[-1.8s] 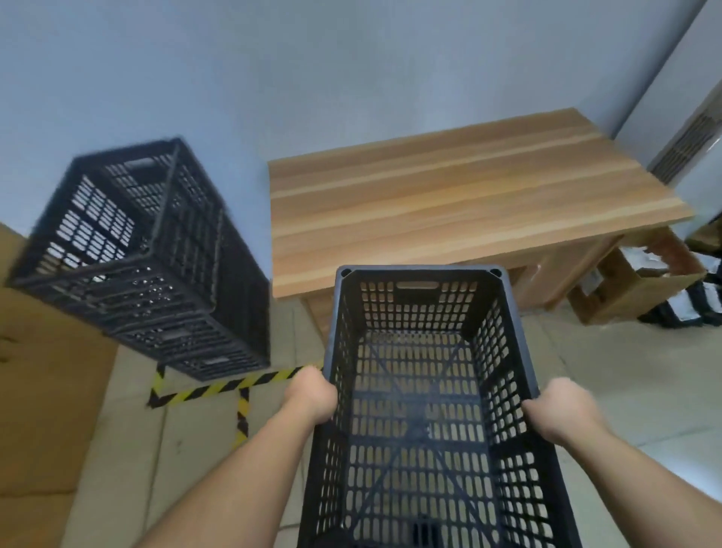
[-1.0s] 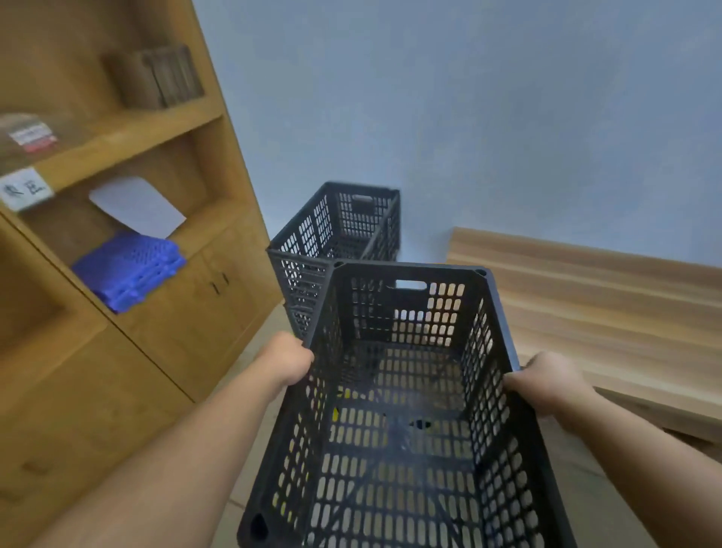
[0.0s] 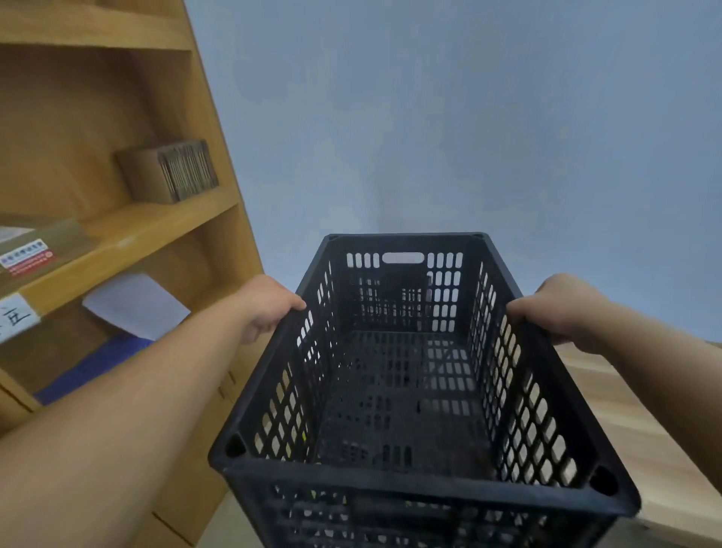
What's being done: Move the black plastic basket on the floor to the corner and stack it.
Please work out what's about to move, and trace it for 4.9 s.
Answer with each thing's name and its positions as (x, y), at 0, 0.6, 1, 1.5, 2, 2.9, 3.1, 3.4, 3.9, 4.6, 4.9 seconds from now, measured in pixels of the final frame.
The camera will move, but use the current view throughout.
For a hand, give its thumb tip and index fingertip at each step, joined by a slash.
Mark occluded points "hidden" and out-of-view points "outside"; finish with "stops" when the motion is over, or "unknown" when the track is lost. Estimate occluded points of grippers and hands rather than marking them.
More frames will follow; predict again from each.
black plastic basket: (408, 379) (381, 298) (356, 269) (356, 260) (359, 260) (357, 262) (357, 260) (354, 257) (352, 262) (370, 271) (374, 274)
stack of black plastic baskets: (336, 365) (336, 365) (336, 365) (336, 365) (336, 365) (336, 365) (336, 365) (336, 365) (336, 365) (357, 382) (362, 385)
left hand: (300, 305)/(290, 316) (304, 245)/(301, 249) (302, 224)/(302, 229) (306, 226)/(307, 230) (310, 228)/(311, 232) (312, 223)/(313, 228) (310, 227)/(314, 236) (307, 237)/(310, 242) (309, 239)/(310, 241) (316, 254)/(318, 254) (321, 254)/(318, 258)
right hand: (519, 314)/(530, 322) (459, 247)/(469, 256) (425, 232)/(434, 241) (419, 232)/(427, 231) (418, 235)/(426, 237) (420, 240)/(426, 248) (418, 248)/(424, 249) (412, 264)/(422, 258) (419, 269)/(423, 264) (443, 266)/(443, 258) (439, 262)/(446, 257)

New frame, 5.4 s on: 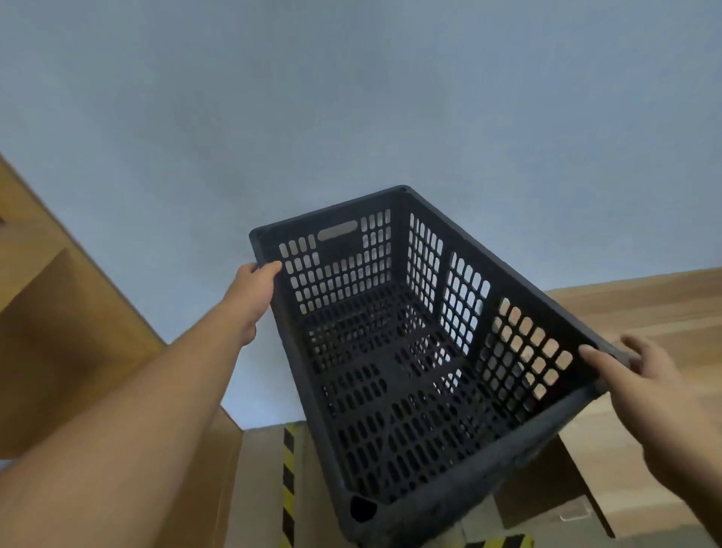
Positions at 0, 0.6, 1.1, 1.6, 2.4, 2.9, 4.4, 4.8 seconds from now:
black plastic basket: (406, 356) (392, 350) (388, 348) (394, 345) (404, 347) (399, 336) (392, 321) (410, 308)
stack of black plastic baskets: hidden hidden (340, 479) (357, 495) (384, 514) (385, 498) (375, 473) (400, 461)
left hand: (274, 260)/(270, 267) (280, 248)/(278, 243) (267, 256)/(268, 243) (255, 275)/(249, 261) (238, 307)/(219, 297) (231, 321)/(205, 311) (234, 310)/(247, 314) (257, 314)/(268, 318)
right hand: (578, 347)/(614, 331) (517, 384)/(552, 362) (530, 388)/(550, 366) (561, 377)/(576, 344) (563, 327)/(557, 298) (539, 293)/(534, 275) (559, 351)/(556, 327) (570, 314)/(561, 302)

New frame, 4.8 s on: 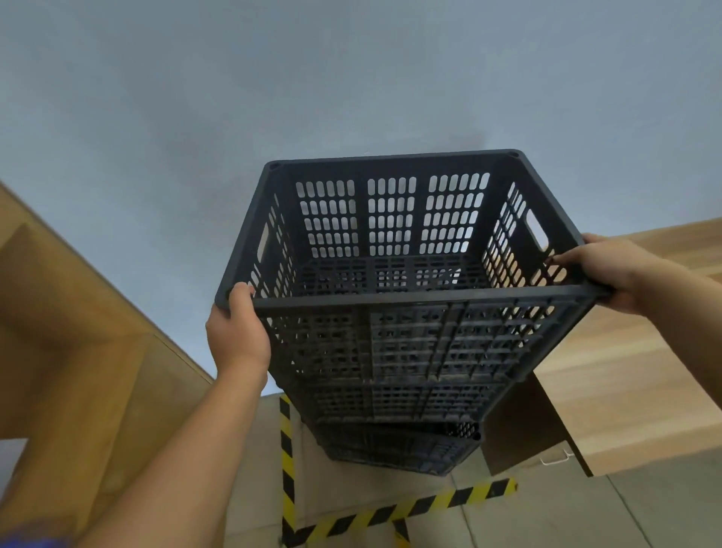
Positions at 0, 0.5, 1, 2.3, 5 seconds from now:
black plastic basket: (400, 269) (404, 255) (409, 255) (396, 266) hidden
stack of black plastic baskets: (397, 420) (416, 405) (423, 408) (396, 399) hidden
left hand: (239, 285)/(251, 290) (249, 290)/(262, 294) (227, 289)/(261, 285) (275, 337)/(296, 341) unknown
right hand: (560, 263)/(551, 252) (541, 231)/(533, 223) (555, 204)/(534, 221) (526, 339)/(503, 337) unknown

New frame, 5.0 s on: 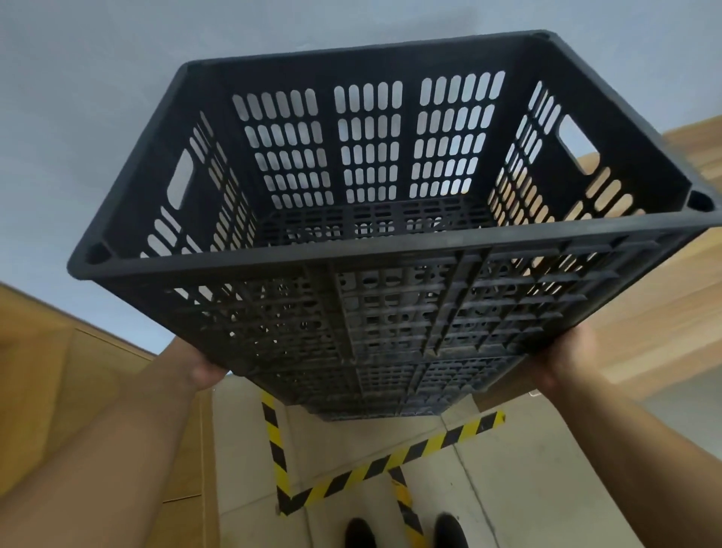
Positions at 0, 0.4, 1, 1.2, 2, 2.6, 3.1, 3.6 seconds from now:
black plastic basket: hidden hidden (370, 197) (373, 194) (372, 186) (376, 187) (378, 187) (382, 185)
stack of black plastic baskets: hidden hidden (398, 356) (405, 358) (404, 356) (405, 362) (422, 372) (429, 373)

